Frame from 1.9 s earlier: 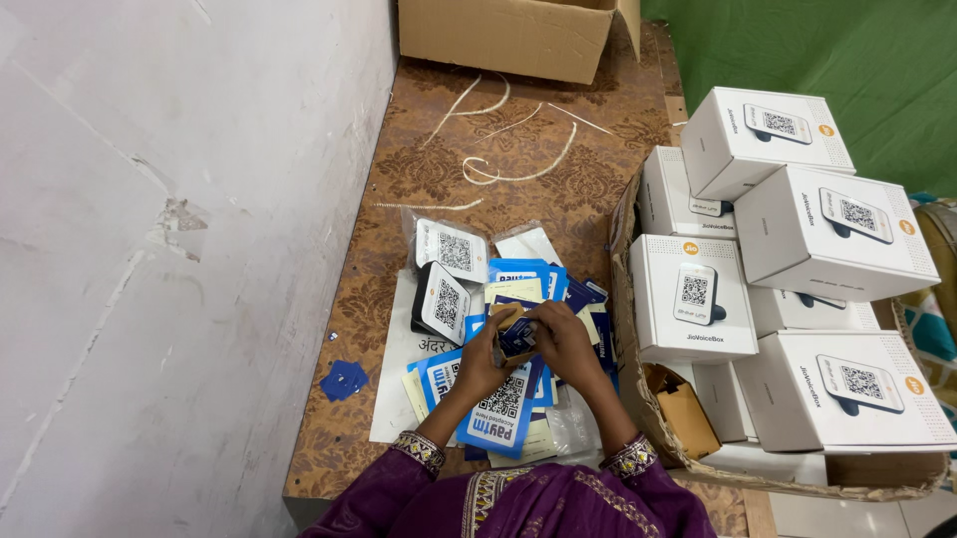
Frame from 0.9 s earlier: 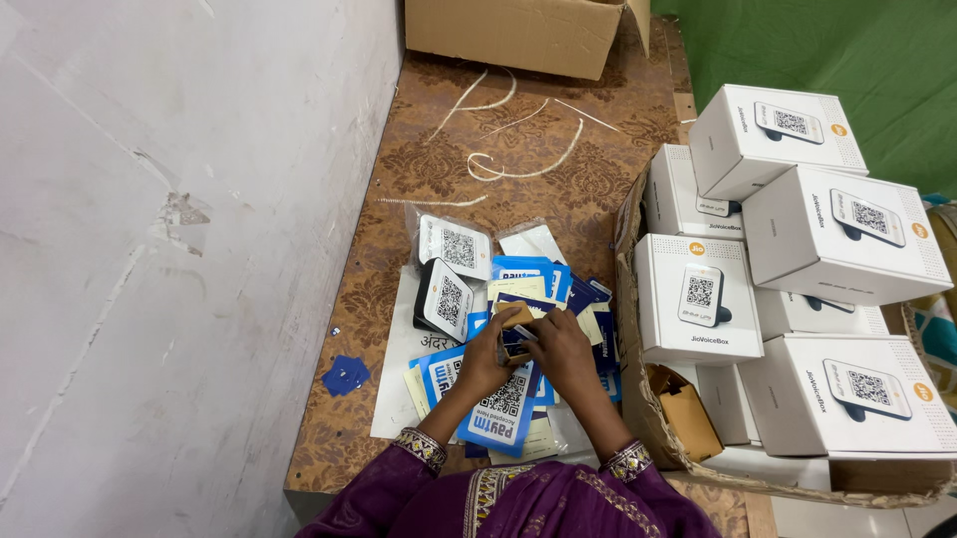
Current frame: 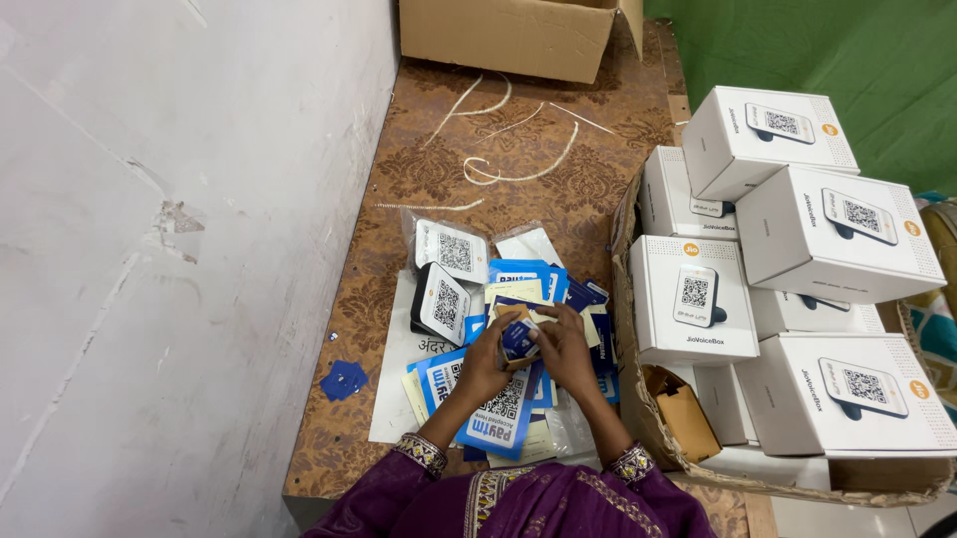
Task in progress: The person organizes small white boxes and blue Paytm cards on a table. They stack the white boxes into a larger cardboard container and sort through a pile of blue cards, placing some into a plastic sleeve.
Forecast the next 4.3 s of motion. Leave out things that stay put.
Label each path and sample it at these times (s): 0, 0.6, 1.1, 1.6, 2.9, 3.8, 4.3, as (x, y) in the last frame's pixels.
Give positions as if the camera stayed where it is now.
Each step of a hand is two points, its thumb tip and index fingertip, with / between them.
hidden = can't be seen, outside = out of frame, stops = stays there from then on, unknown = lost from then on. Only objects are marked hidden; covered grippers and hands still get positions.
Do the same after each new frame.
stack of small dark blue cards: (519, 339) (520, 328) (523, 332) (514, 328) (513, 346) (510, 353) (496, 339)
left hand: (528, 366)/(516, 312) (512, 336)/(517, 335) (511, 337)/(517, 341) (501, 331)/(515, 336) (527, 375)/(515, 313) (527, 377)/(520, 319) (513, 364)/(498, 304)
right hand: (533, 333)/(533, 332) (536, 324)/(531, 326) (545, 325)/(547, 325) (533, 345)/(534, 337) (520, 368)/(518, 332) (545, 376)/(523, 363) (568, 353)/(586, 323)

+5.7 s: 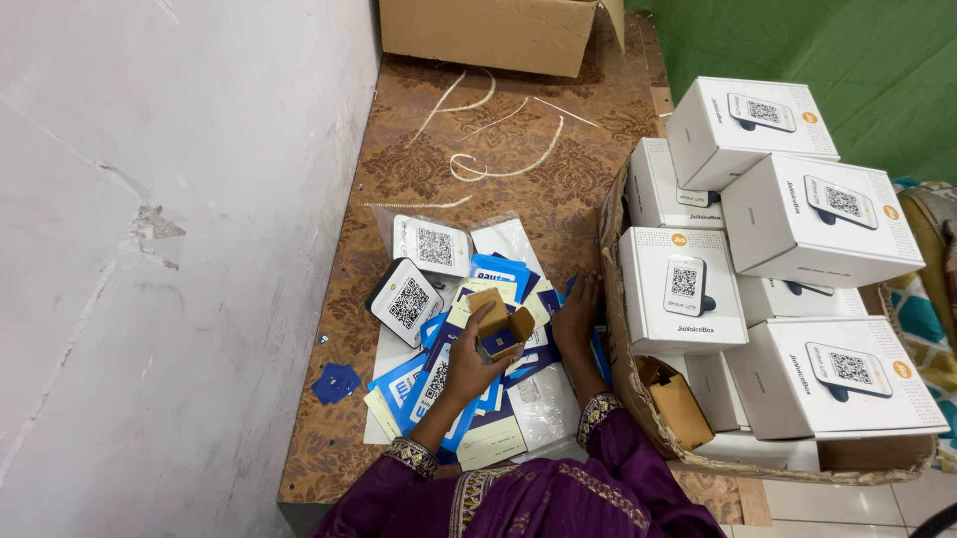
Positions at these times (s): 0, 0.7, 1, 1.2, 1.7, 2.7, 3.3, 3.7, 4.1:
few small dark blue cards: hidden (565, 283) (551, 298) (543, 297) (505, 339) stops
bunch of small dark blue cards: hidden hidden (582, 276) (582, 276) (582, 276) (582, 276) (585, 267) (553, 264) (549, 269)
right hand: (571, 305)/(583, 274) (572, 287)/(578, 277) (565, 289)/(563, 282) (551, 295)/(558, 286) (522, 329)/(513, 321) (543, 301)/(540, 295) (560, 282)/(571, 263) (556, 281)/(556, 259) (557, 287)/(552, 257)

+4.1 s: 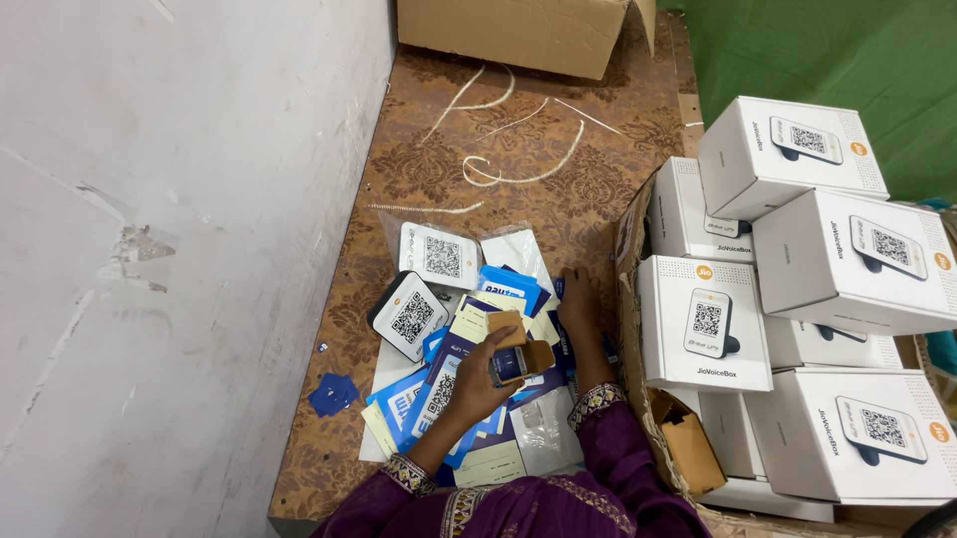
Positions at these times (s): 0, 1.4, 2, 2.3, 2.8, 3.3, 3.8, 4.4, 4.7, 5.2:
bunch of small dark blue cards: (561, 287) (513, 377) (510, 367) (510, 377) stops
right hand: (568, 304)/(564, 272) (517, 371)/(507, 349) (528, 355)/(520, 335) (530, 363)/(523, 351) (522, 366)/(518, 359) (586, 347)/(584, 328) (588, 339)/(592, 333) (587, 341)/(592, 336) (586, 341)/(587, 344) (586, 345)/(585, 346)

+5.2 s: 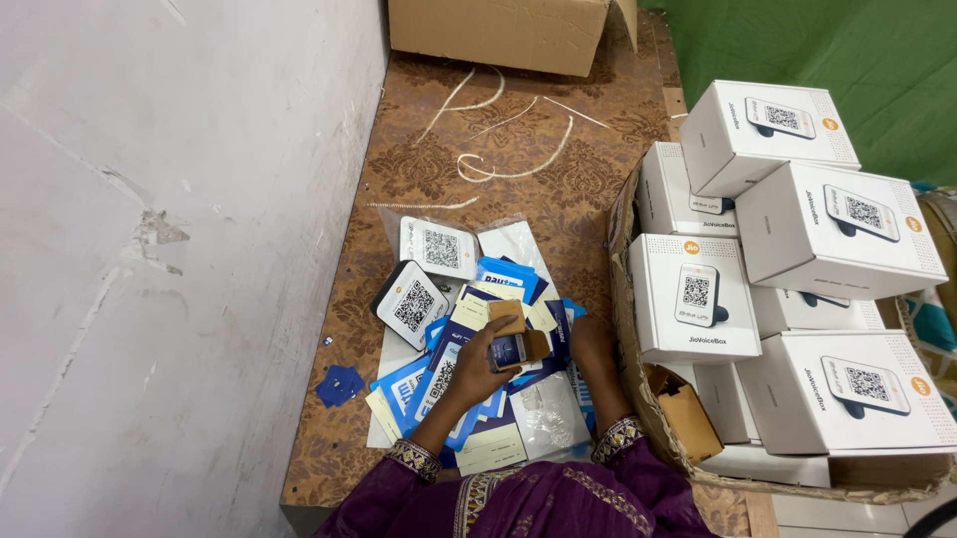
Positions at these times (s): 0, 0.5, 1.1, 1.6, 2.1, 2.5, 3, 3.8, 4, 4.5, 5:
bunch of small dark blue cards: hidden hidden hidden hidden hidden (564, 315) (556, 320) (563, 323) (563, 314) (517, 342) (507, 352)
right hand: (584, 331)/(583, 332) (579, 351)/(588, 339) (572, 349)/(582, 332) (588, 339)/(584, 334) (588, 345)/(591, 340) (571, 324)/(571, 307) (562, 324)/(565, 324) (551, 325)/(549, 309) (558, 316)/(560, 290) (533, 338)/(528, 326) (519, 344)/(508, 338)

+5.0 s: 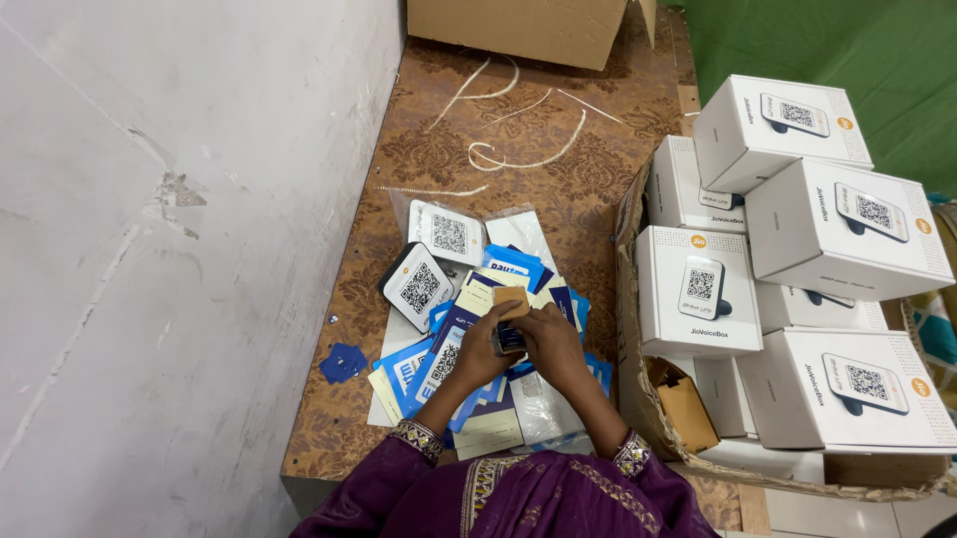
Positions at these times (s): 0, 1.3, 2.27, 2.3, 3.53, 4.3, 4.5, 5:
small brown cardboard box: (510, 324) (519, 340) (508, 337) (508, 337) (511, 349) (644, 343) (721, 365) (713, 392)
left hand: (527, 354)/(519, 300) (517, 368)/(484, 305) (528, 367)/(501, 308) (528, 368)/(501, 308) (510, 364)/(507, 325) (628, 376)/(625, 312) (684, 407)/(694, 347) (679, 440)/(693, 391)
right hand: (524, 330)/(514, 324) (573, 342)/(580, 314) (526, 362)/(524, 341) (526, 362)/(523, 341) (517, 370)/(516, 346) (637, 389)/(659, 346) (706, 392)/(739, 351) (702, 398)/(747, 349)

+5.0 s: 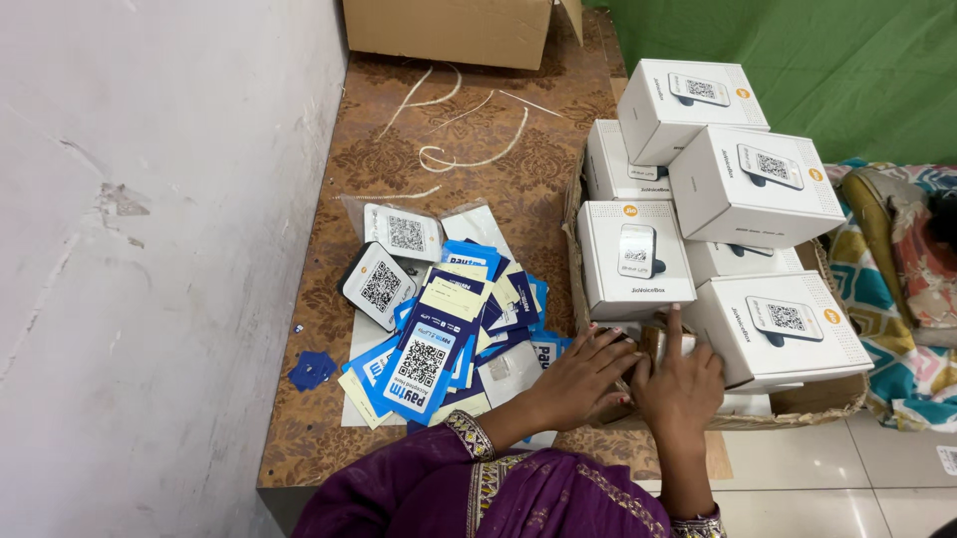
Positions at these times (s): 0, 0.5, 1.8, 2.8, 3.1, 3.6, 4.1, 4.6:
small brown cardboard box: (655, 353) (659, 352) (667, 370) stops
blue Paytm QR card: (429, 347) (429, 347) (435, 342) (454, 335) (444, 340) (469, 325) (461, 322) (437, 327)
left hand: (626, 399)/(635, 353) (597, 408)/(620, 360) (441, 361)/(406, 317) (442, 323)/(433, 329) (427, 331)/(420, 327) (460, 343)/(473, 337) (464, 335)/(459, 325) (433, 337)/(429, 322)
right hand: (644, 358)/(677, 307) (643, 351)/(666, 324) (478, 383)/(484, 368) (494, 348)/(502, 353) (520, 336)/(520, 337) (489, 349)/(493, 313) (491, 347)/(494, 343) (480, 365)/(515, 341)

